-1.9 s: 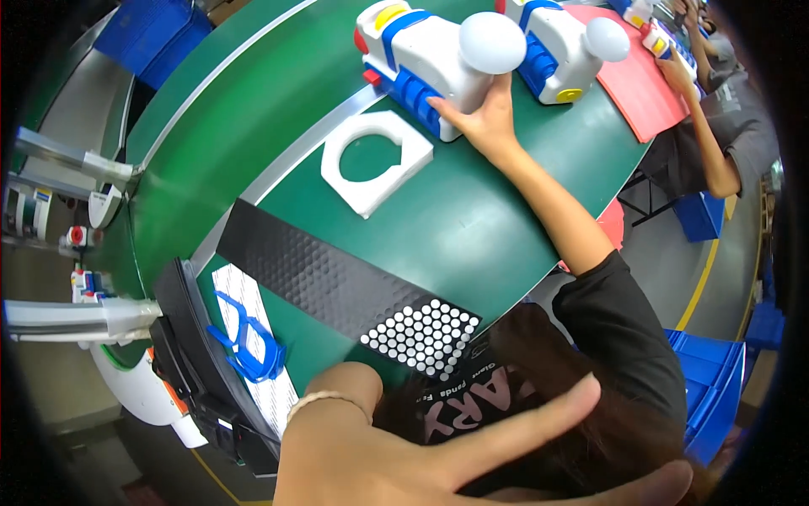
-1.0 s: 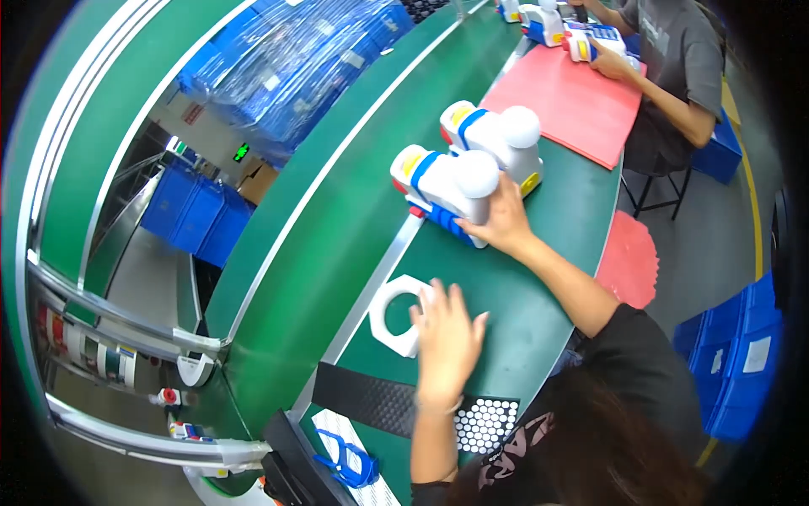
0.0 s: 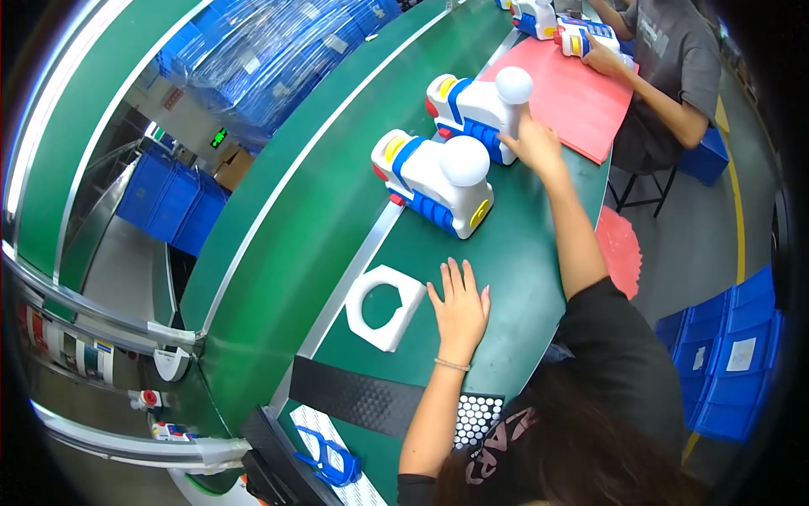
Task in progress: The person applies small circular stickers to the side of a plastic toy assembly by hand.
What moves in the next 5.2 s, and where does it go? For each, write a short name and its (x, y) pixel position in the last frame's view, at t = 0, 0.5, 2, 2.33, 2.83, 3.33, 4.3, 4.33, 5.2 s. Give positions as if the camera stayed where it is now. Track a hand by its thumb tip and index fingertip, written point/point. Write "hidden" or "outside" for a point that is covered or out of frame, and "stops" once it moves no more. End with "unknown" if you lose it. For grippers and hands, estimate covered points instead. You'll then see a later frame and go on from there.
white and blue plastic toy: (432, 181) (430, 178) (459, 147) (455, 150) (453, 153) (451, 154) hidden hidden hidden
white and blue plastic toy: (478, 114) (462, 104) stops
right hand: (500, 149)/(524, 113) (438, 219)/(462, 160) (480, 165)/(505, 121) stops

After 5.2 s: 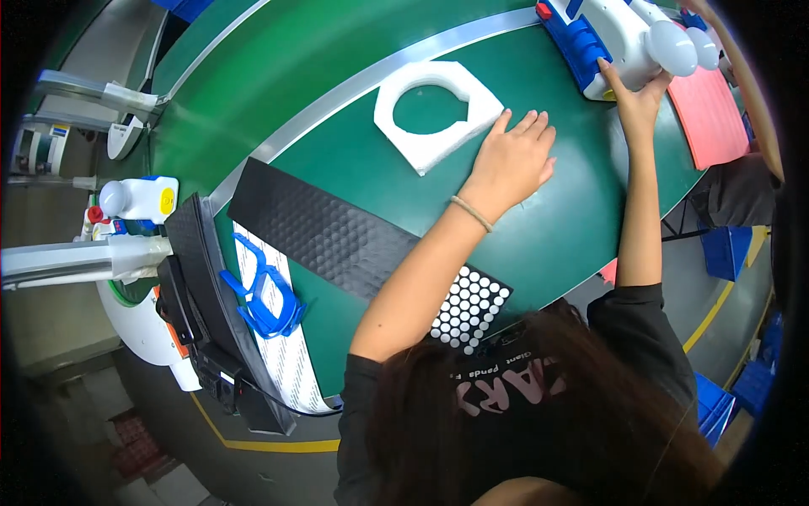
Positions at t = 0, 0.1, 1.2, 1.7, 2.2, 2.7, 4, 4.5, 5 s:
white and blue plastic toy: (145, 201) (145, 201) (145, 201) (170, 157) (198, 109) (417, 89) (418, 96) stops
black sheet of round stickers: (360, 250) (360, 250) (360, 250) (360, 250) (360, 250) (360, 250) (348, 282) (342, 268) (353, 276)
left hand: (550, 159)/(551, 132) (550, 173)/(549, 149) (413, 330)/(386, 295) (406, 324)/(392, 299) (397, 328)/(385, 304) (391, 326)/(380, 305) (415, 350)/(403, 317) (414, 324)/(416, 318) (329, 342)/(344, 370)

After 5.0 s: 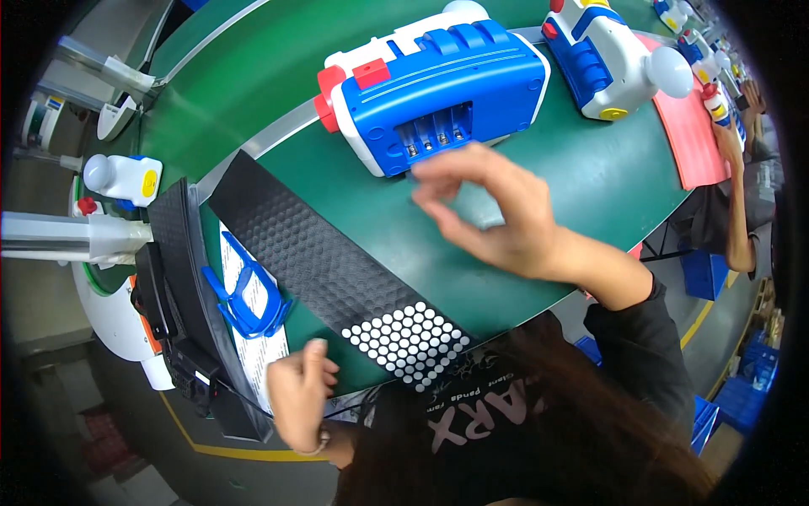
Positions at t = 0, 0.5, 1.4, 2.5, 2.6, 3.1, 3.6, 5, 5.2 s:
black sheet of round stickers: (331, 268) (331, 268) (331, 268) (331, 268) (331, 268) (346, 283) (347, 256) (378, 251) (378, 251)
small round black sticker: hidden (382, 134) (389, 119) stops
left hand: (318, 340)/(331, 372) (400, 157)/(357, 68) (401, 146)/(351, 85) (360, 254)/(329, 201) (360, 331)/(334, 340) (387, 323)/(382, 323) (401, 318)/(397, 311) (339, 72)/(338, 55) (336, 69)/(338, 55)
right hand: (434, 204)/(421, 173) (396, 142)/(400, 119) (549, 89)/(547, 76) (554, 118)/(552, 104) (481, 258)/(486, 241) (449, 305)/(454, 275) (412, 324)/(384, 308) (434, 153)/(463, 119) (514, 134)/(514, 125)

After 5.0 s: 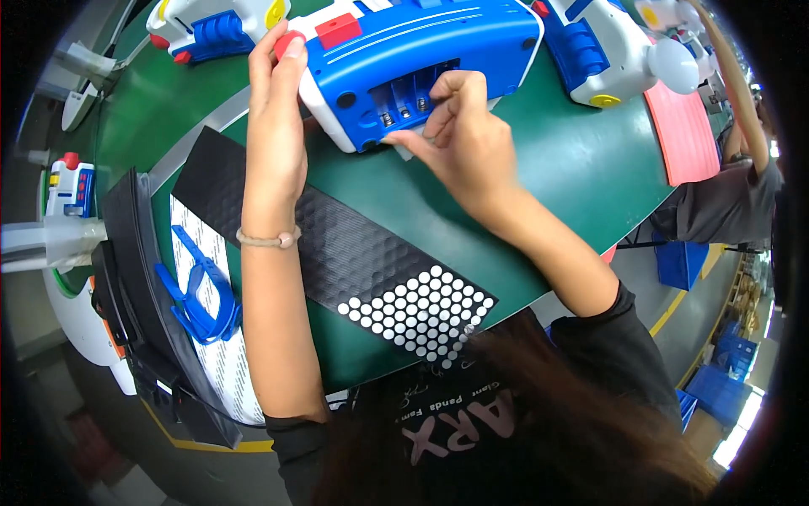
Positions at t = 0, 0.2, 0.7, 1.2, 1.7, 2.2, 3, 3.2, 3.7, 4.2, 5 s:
white and blue plastic toy: (415, 66) (417, 58) (422, 58) (446, 44) (572, 55) (648, 64) (661, 49) stops
white and blue plastic toy: (215, 25) (215, 25) (215, 25) (215, 25) (215, 25) (215, 25) outside outside (397, 98) (384, 95) (384, 95)
black sheet of round stickers: (331, 253) (331, 253) (331, 253) (331, 253) (331, 253) (331, 253) (331, 253) (331, 253) (331, 253) (331, 253) (249, 278)
left hand: (286, 42)/(291, 24) (283, 39)/(290, 25) (257, 57)/(291, 52) (244, 71)/(264, 60) (478, 126)/(380, 28) (397, 197)/(384, 133) (385, 201)/(350, 140) (329, 190)/(272, 146) (312, 358)/(300, 338) (296, 362)/(288, 317) (319, 329)/(314, 322)
right hand: (399, 136)/(435, 97) (495, 116)/(495, 105) (505, 105)/(510, 93) (507, 86)/(518, 58) (677, 97)/(640, 64) (648, 91)/(686, 105) outside outside outside/(406, 17) (385, 324)/(364, 285) (328, 351)/(300, 334)

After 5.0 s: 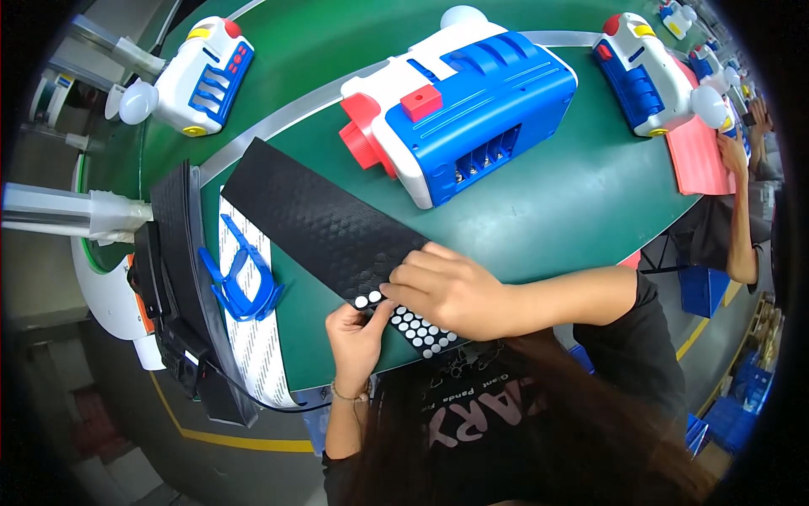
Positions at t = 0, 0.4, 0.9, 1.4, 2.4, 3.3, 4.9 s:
white and blue plastic toy: (461, 111) (461, 111) (421, 116) (403, 124) (346, 149) (369, 140) (398, 123)
black sheet of round stickers: (339, 240) (306, 281) stops
small round black sticker: hidden hidden (363, 199) (340, 178) stops
left hand: (393, 301)/(389, 295) (316, 293)/(324, 308) (375, 213)/(319, 124) (347, 215)/(296, 134) (302, 247)/(240, 188) (315, 239)/(255, 170) (290, 328)/(287, 320)
right hand: (413, 307)/(390, 287) (428, 247)/(430, 232) (383, 205)/(393, 178) (398, 171)/(416, 145) (471, 129)/(525, 116) (366, 253)/(366, 248) (399, 290)/(414, 261)

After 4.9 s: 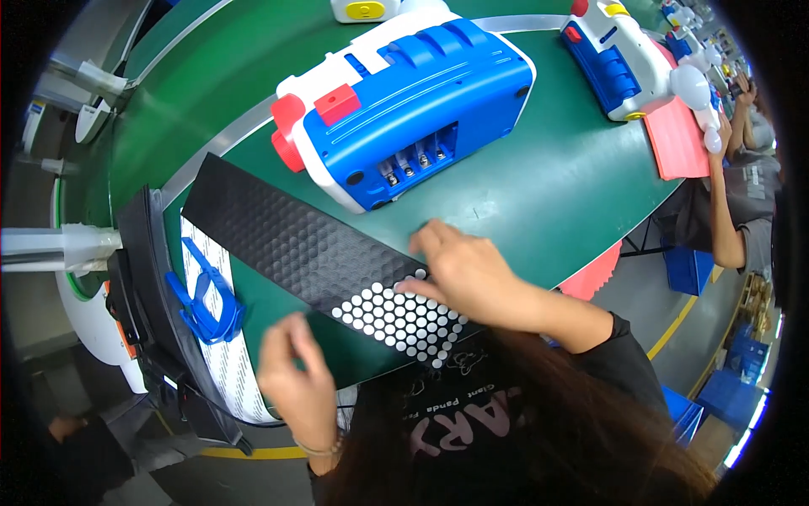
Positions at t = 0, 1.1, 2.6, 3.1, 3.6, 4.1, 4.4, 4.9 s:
white and blue plastic toy: (407, 111) (407, 111) (396, 113) (429, 145) (524, 62) (542, 73) stops
white and blue plastic toy: (367, 10) (367, 10) (367, 10) (367, 10) (367, 10) (367, 10) (367, 10) outside
black sheet of round stickers: (319, 259) (320, 246) (292, 246) stops
left hand: (300, 326)/(295, 318) (367, 341)/(362, 323) (381, 177)/(330, 84) (386, 216)/(416, 199) (438, 196)/(428, 140) (423, 199)/(409, 161) (440, 205)/(434, 161) (442, 205)/(433, 159)
right hand: (408, 280)/(422, 250) (400, 306)/(394, 289) (502, 145)/(505, 136) (538, 79)/(495, 54) (567, 80)/(604, 69) (613, 150)/(636, 123) outside outside

